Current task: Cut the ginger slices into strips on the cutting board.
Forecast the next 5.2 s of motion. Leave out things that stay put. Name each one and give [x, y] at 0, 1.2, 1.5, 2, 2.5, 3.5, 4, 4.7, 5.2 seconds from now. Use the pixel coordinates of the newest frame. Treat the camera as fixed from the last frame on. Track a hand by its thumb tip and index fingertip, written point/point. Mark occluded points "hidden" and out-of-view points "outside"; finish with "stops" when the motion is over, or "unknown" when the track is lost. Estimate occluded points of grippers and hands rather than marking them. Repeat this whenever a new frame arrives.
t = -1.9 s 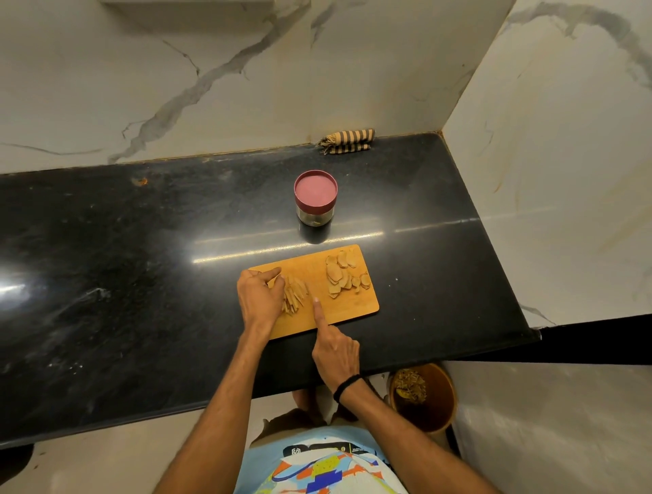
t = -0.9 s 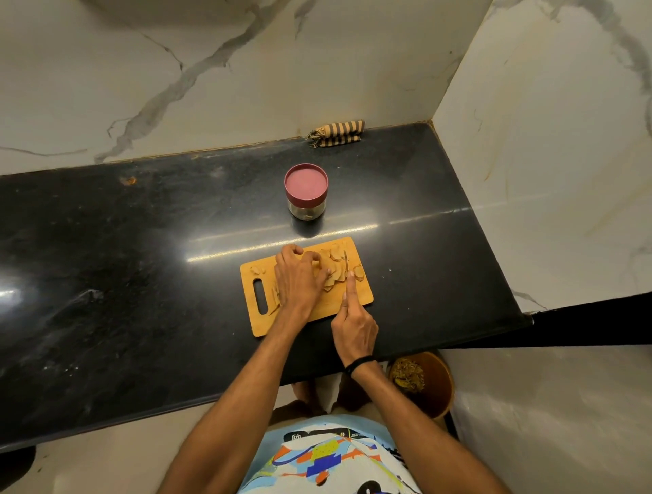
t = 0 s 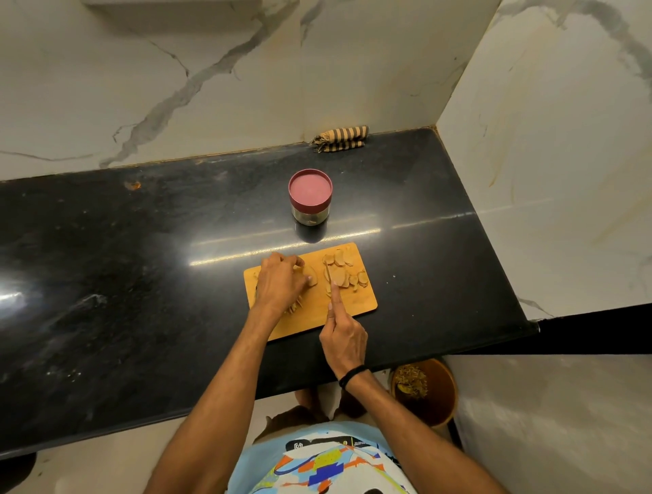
small green-handled knife: [333, 285] [318, 285] [317, 291] [323, 297] [316, 289] [313, 286] [313, 291] [318, 298] [320, 294]
left hand: [311, 274]/[301, 261] [311, 278]/[301, 267] [310, 276]/[298, 271] [312, 278]/[300, 269] [310, 282]/[299, 268] [309, 280]/[299, 274] stops
right hand: [332, 309]/[341, 283] [322, 311]/[325, 282] [318, 338]/[324, 296] [327, 346]/[331, 302] [325, 326]/[327, 291] [316, 314]/[319, 285] [317, 340]/[322, 294] [328, 346]/[326, 303] [329, 337]/[328, 297]

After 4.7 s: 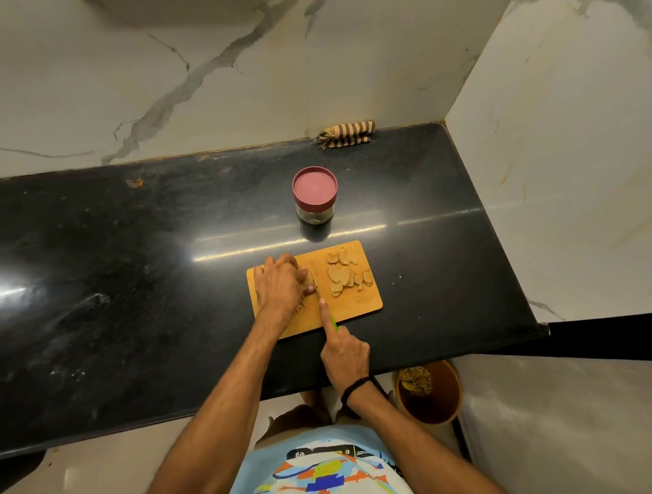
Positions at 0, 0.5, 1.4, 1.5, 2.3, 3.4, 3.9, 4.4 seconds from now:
small green-handled knife: [322, 299] [325, 295] [320, 288] [325, 285] [315, 286] [324, 297] [320, 293] [313, 286]
right hand: [332, 347]/[331, 304] [333, 339]/[333, 298] [325, 321]/[327, 288] [328, 319]/[331, 286] [317, 319]/[322, 286] [334, 339]/[333, 298] [328, 333]/[328, 295] [321, 319]/[322, 285]

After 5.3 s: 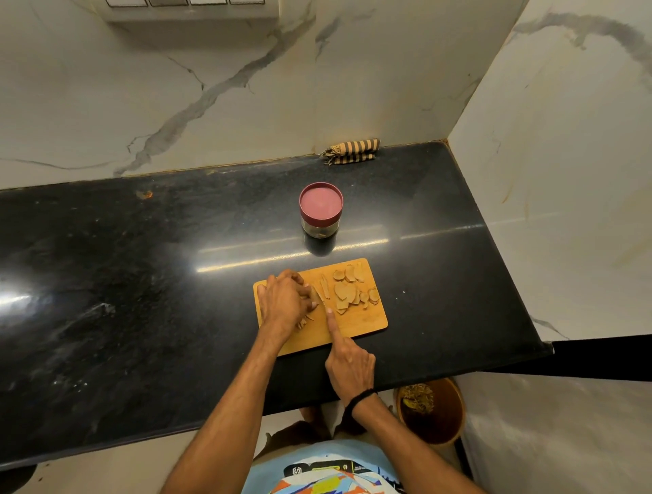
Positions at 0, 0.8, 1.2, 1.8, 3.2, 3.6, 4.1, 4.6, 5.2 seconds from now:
small green-handled knife: [328, 310] [317, 300] [320, 307] [326, 310] [328, 315] [337, 302] [331, 307] [325, 308] [321, 307]
left hand: [316, 300]/[309, 294] [313, 292]/[303, 285] [314, 293]/[303, 284] [314, 294]/[305, 287] [310, 295]/[305, 288] [302, 288]/[299, 277] [289, 289]/[286, 274] [262, 306]/[263, 284] [278, 314]/[273, 291]
right hand: [335, 354]/[338, 309] [322, 335]/[324, 301] [331, 357]/[330, 311] [332, 350]/[333, 311] [340, 359]/[339, 314] [339, 331]/[344, 300] [335, 348]/[340, 307] [329, 348]/[334, 309] [327, 344]/[330, 307]

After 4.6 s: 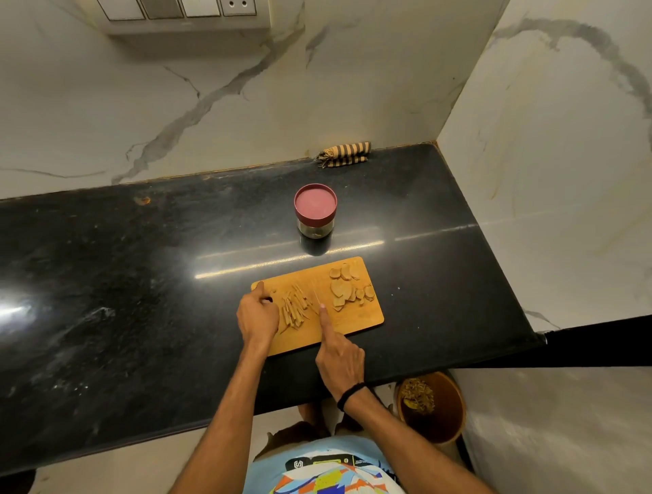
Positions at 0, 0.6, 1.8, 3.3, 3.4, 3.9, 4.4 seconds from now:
small green-handled knife: [322, 306] [317, 305] [363, 294] [339, 302] [335, 302] [327, 301] [325, 301]
stack of ginger slices: [340, 288] [340, 288] [337, 287] [319, 292] stops
left hand: [260, 305]/[260, 284] [276, 313]/[271, 291] [339, 291]/[325, 276] [321, 296]/[309, 278] [320, 297]/[307, 278] [316, 294]/[311, 278] [319, 289]/[312, 295]
right hand: [326, 345]/[330, 306] [324, 341]/[327, 304] [358, 315]/[369, 290] [340, 321]/[344, 296] [338, 322]/[341, 297] [334, 327]/[335, 297] [333, 343]/[336, 299]

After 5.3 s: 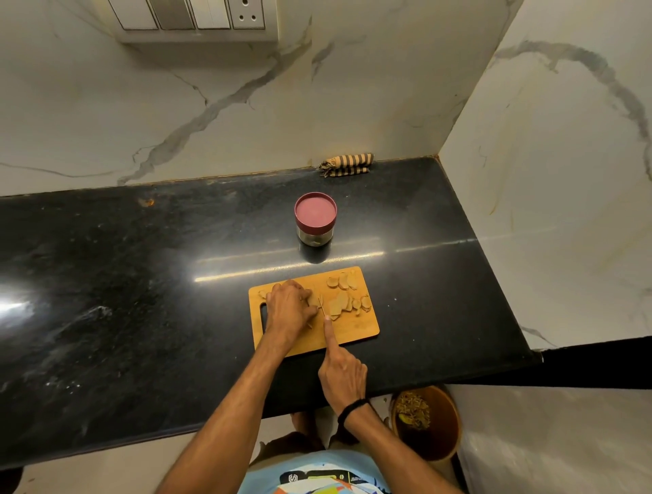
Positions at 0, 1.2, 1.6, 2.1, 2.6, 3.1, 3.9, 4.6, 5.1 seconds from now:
small green-handled knife: [327, 317] [326, 324] [327, 323] [323, 315] [319, 311] [316, 312] [317, 310] [314, 309] [318, 316]
right hand: [331, 359]/[335, 317] [328, 374]/[334, 327] [338, 370]/[336, 325] [329, 360]/[330, 315] [323, 348]/[328, 310] [320, 362]/[324, 317] [323, 350]/[326, 310] [317, 352]/[323, 306] [325, 366]/[326, 320]

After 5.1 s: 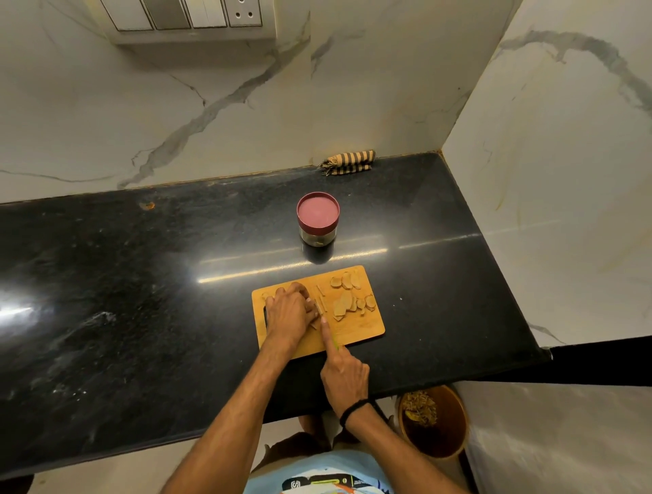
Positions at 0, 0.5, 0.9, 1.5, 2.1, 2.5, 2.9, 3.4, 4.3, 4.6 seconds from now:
small green-handled knife: [323, 318] [326, 314] [321, 314] [319, 318] [328, 329] [326, 319] [318, 315] [322, 326] [329, 311] [330, 306]
left hand: [317, 304]/[309, 303] [314, 306]/[309, 305] [314, 305]/[308, 300] [313, 304]/[308, 305] [314, 305]/[306, 304] [314, 308]/[307, 305] [313, 305]/[307, 306] [313, 302]/[304, 301] [304, 302]/[300, 292] [291, 298]/[288, 287]
right hand: [331, 368]/[331, 321] [330, 345]/[333, 313] [327, 345]/[330, 310] [327, 365]/[328, 319] [342, 376]/[337, 330] [334, 364]/[333, 321] [322, 354]/[326, 312] [334, 374]/[330, 328] [334, 352]/[338, 310] [333, 345]/[339, 306]

